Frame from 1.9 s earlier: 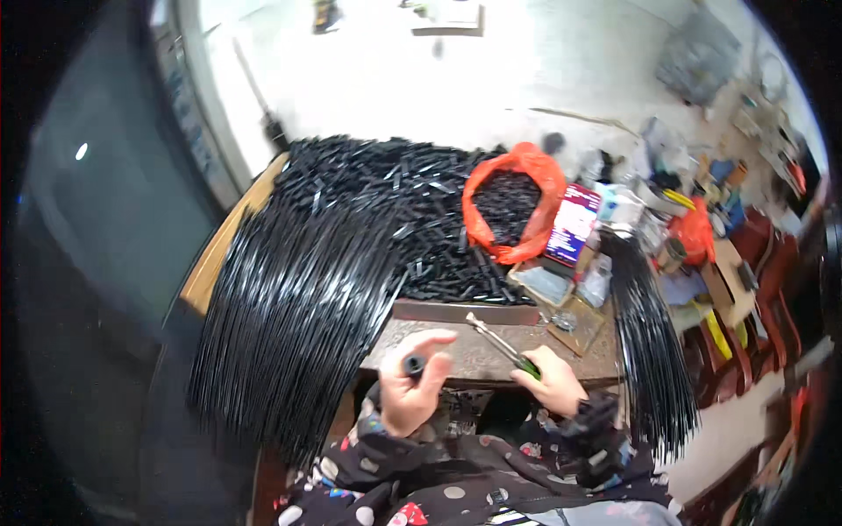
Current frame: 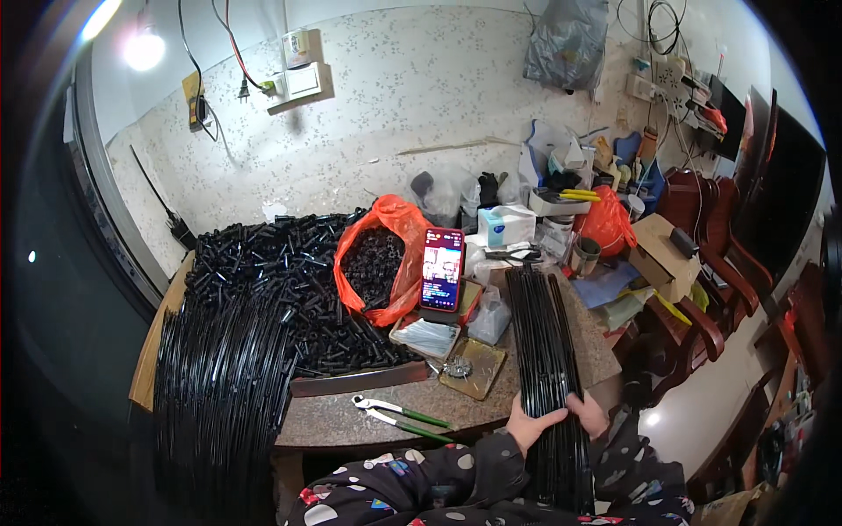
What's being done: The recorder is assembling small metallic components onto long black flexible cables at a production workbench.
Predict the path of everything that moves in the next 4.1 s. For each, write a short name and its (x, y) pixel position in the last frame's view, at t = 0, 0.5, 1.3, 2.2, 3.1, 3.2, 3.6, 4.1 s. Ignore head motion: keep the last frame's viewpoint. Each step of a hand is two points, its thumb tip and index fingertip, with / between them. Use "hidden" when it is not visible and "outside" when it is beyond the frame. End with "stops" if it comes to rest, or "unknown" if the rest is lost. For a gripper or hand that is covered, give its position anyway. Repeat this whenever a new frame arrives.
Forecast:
large bundle of capped black ribs: (550, 381) (625, 181) (648, 234) (643, 463) (574, 464) (561, 459) (492, 471) (540, 465)
left hand: (569, 416)/(543, 399) (615, 324)/(600, 259) (662, 254)/(662, 195) (614, 483)/(624, 456) (542, 487)/(543, 469) (539, 475)/(536, 457) (529, 485)/(516, 486) (542, 493)/(542, 486)
right hand: (577, 399)/(568, 390) (618, 312)/(633, 256) (677, 213)/(682, 162) (614, 492)/(637, 472) (570, 502)/(583, 489) (564, 498)/(577, 487) (561, 477)/(574, 473) (598, 459)/(609, 461)

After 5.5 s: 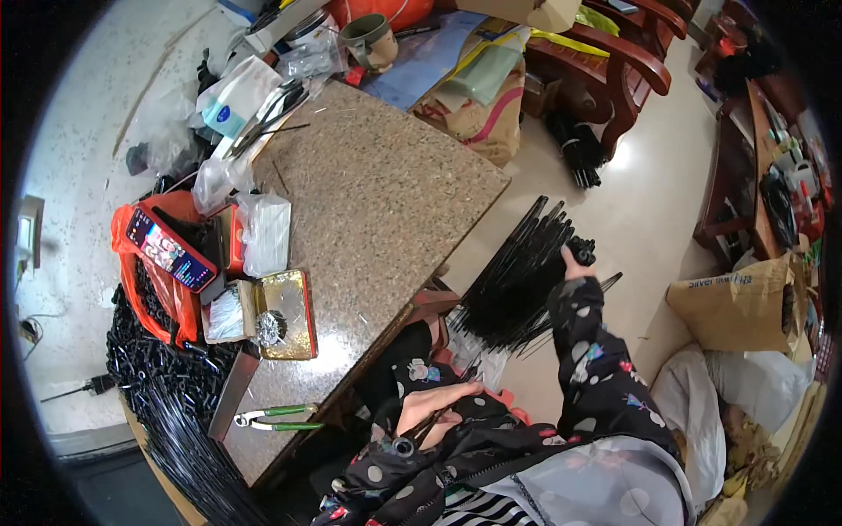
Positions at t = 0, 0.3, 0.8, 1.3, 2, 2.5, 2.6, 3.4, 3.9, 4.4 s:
green-handled pincers: (276, 418) (276, 418) (276, 418) (276, 418) (266, 420) (279, 390) (281, 386) (279, 387) (287, 359) (248, 457)
large bundle of capped black ribs: (553, 270) (523, 279) (523, 279) hidden hidden hidden hidden hidden hidden hidden
slim bundle of capped black ribs: (424, 427) (426, 419) (450, 347) (354, 134) (392, 158) stops
small bunch of thin black ribs: hidden hidden hidden hidden hidden hidden hidden (180, 489) (84, 449) (120, 391)
left hand: (471, 428)/(488, 397) (464, 418)/(480, 397) (445, 456)/(406, 387) (386, 464)/(375, 440) (237, 477)/(241, 480) (245, 502)/(239, 504) (247, 501)/(239, 502) (218, 510)/(222, 518) (106, 448)/(120, 455) (156, 402)/(155, 390)
right hand: (576, 257)/(596, 252) (558, 288)/(579, 267) (507, 362)/(504, 332) (454, 177)/(461, 135) (340, 381)/(314, 380) (357, 377)/(333, 375) (360, 375)/(336, 372) (351, 380)/(329, 374) (357, 352)/(331, 347) (297, 439)/(244, 413)

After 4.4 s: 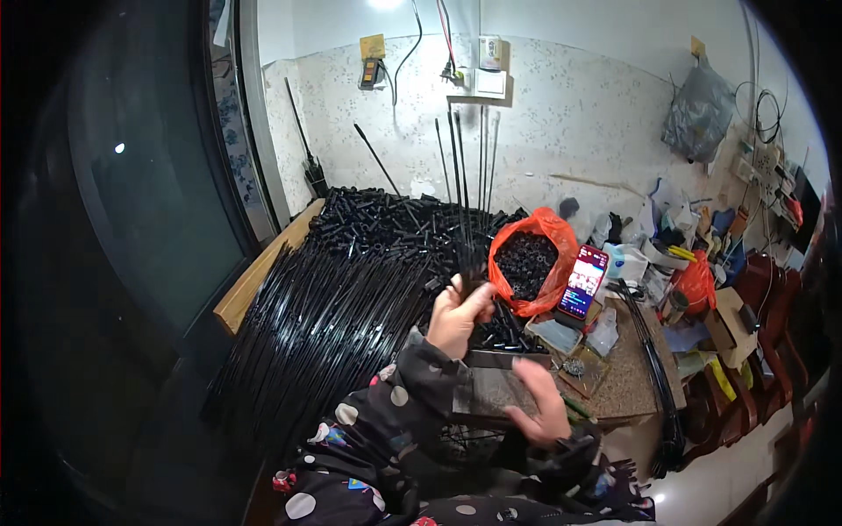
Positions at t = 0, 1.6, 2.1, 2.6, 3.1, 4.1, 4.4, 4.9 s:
small bunch of thin black ribs: (470, 250) (490, 307) (485, 339) (494, 382) (485, 394) (480, 395) (482, 386) (485, 382)
left hand: (491, 298)/(494, 294) (322, 330)/(310, 329) (512, 341)/(520, 335) (501, 446)/(511, 430) (486, 456)/(514, 427) (482, 458)/(508, 441) (499, 446)/(515, 423) (494, 448)/(510, 434)
right hand: (511, 425)/(527, 380) (499, 395)/(496, 398) (500, 422)/(499, 405) (526, 332)/(501, 344) (551, 372)/(522, 384) (487, 445)/(482, 434) (505, 429)/(485, 407) (551, 361)/(553, 359)

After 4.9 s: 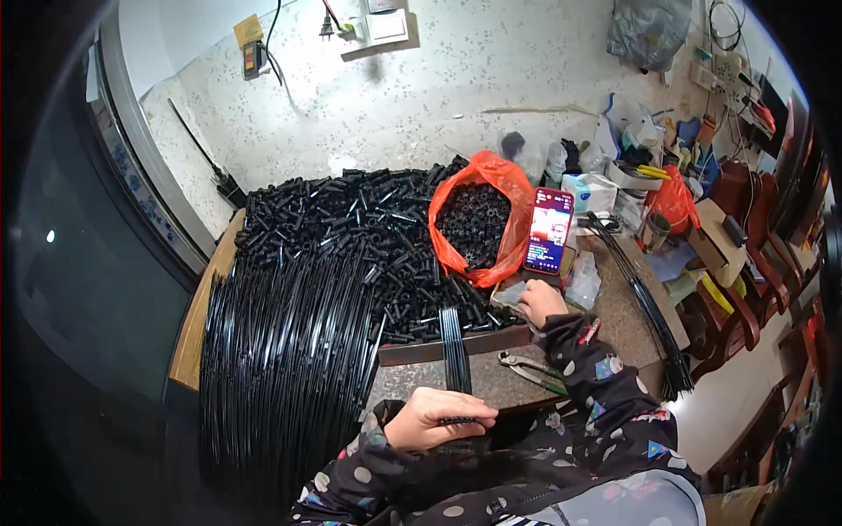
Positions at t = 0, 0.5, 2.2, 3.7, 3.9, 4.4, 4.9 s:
small bunch of thin black ribs: (458, 375) (448, 370) (454, 371) (471, 419) (465, 420) (459, 427) (464, 430)
thin metal wire: hidden (479, 340) (462, 409) outside outside (449, 509) (447, 491)
left hand: (486, 444)/(500, 426) (484, 402)/(489, 389) (517, 411)/(520, 395) (490, 438)/(488, 386) (488, 459)/(485, 406) (485, 467)/(476, 418) (488, 472)/(479, 418)
right hand: (530, 319)/(531, 315) (522, 356)/(510, 347) (514, 400)/(488, 374) (501, 503)/(480, 498) (523, 318)/(525, 317) (518, 325)/(519, 324) (543, 304)/(543, 301)

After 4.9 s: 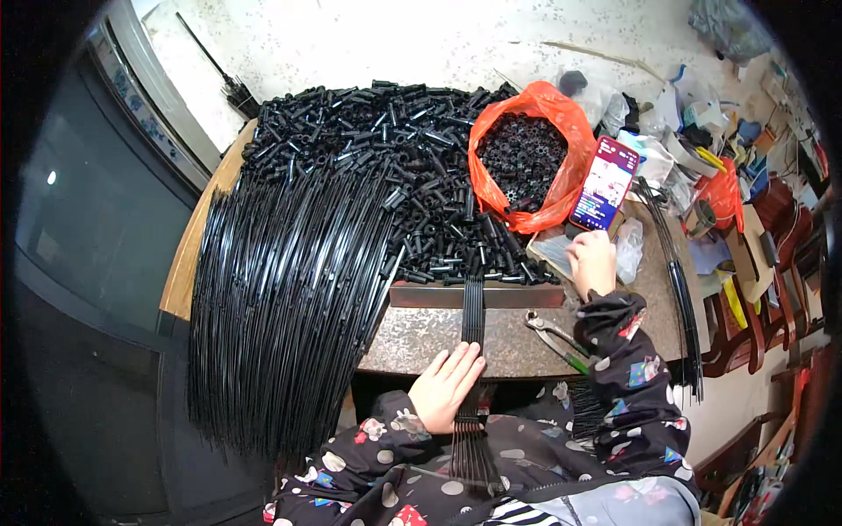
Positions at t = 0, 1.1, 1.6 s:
thin metal wire: (568, 246) (478, 286) (498, 282)
right hand: (577, 260)/(578, 256) (504, 301)/(508, 293) (534, 302)/(523, 295)

